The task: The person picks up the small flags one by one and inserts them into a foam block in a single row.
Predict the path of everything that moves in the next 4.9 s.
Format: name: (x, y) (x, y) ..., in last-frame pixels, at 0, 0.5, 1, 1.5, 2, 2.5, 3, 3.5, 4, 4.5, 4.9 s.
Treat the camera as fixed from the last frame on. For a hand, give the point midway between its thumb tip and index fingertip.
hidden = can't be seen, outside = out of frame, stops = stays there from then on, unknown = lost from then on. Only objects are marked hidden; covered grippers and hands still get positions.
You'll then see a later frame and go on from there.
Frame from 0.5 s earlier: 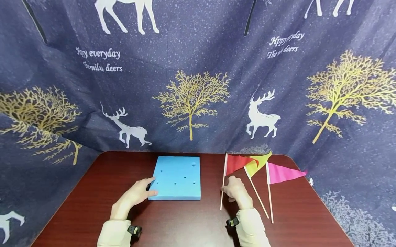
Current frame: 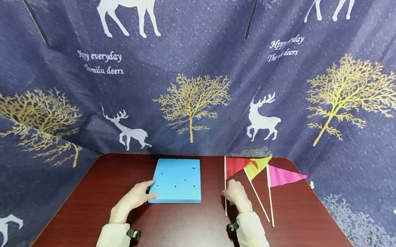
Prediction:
red triangular flag on a stick: (233, 167) (227, 167) (221, 161) (225, 148) (224, 137) (221, 132) (207, 137) (190, 134) (179, 132) (167, 133) (162, 133)
right hand: (225, 193) (224, 198) (222, 193) (220, 186) (212, 184) (200, 183) (182, 183) (166, 174) (160, 170) (156, 170) (153, 170)

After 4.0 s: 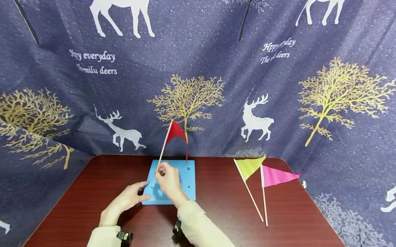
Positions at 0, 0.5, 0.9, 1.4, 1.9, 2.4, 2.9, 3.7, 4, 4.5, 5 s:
red triangular flag on a stick: (173, 132) (162, 134) (156, 134) (161, 134) (158, 136) (157, 141) (157, 142) (160, 141) stops
right hand: (154, 171) (150, 171) (147, 171) (150, 172) (150, 172) (149, 175) (149, 175) (164, 176) (185, 179) (219, 180) (242, 184)

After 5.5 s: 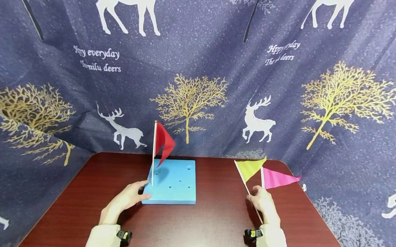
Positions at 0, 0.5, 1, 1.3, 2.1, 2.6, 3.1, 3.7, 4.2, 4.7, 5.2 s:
yellow triangular flag on a stick: (247, 169) (246, 170) (248, 170) (253, 163) (263, 147) (255, 133) (241, 131) (211, 130) (197, 130) (189, 128) (187, 127)
right hand: (250, 195) (251, 204) (250, 203) (249, 198) (249, 185) (237, 179) (223, 179) (198, 177) (185, 173) (176, 169) (172, 167)

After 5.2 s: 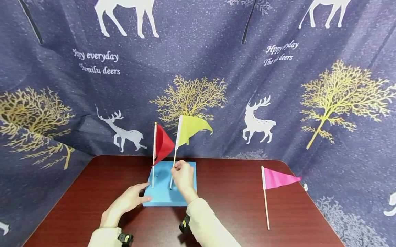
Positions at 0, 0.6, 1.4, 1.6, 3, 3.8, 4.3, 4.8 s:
yellow triangular flag on a stick: (187, 128) (180, 132) (181, 142) (180, 144) (177, 145) stops
right hand: (172, 169) (170, 173) (170, 177) (170, 177) (196, 177) (244, 184) (264, 193) (266, 205)

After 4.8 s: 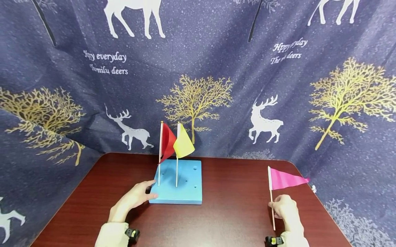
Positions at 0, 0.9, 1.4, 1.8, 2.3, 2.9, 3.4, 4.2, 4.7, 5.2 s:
pink triangular flag on a stick: (280, 180) (282, 185) (280, 175) (276, 163) (272, 149) (261, 145) (249, 141) (220, 132) (212, 131) (206, 134)
right hand: (272, 206) (271, 212) (266, 202) (262, 194) (250, 186) (238, 184) (226, 179) (203, 170) (198, 168) (196, 172)

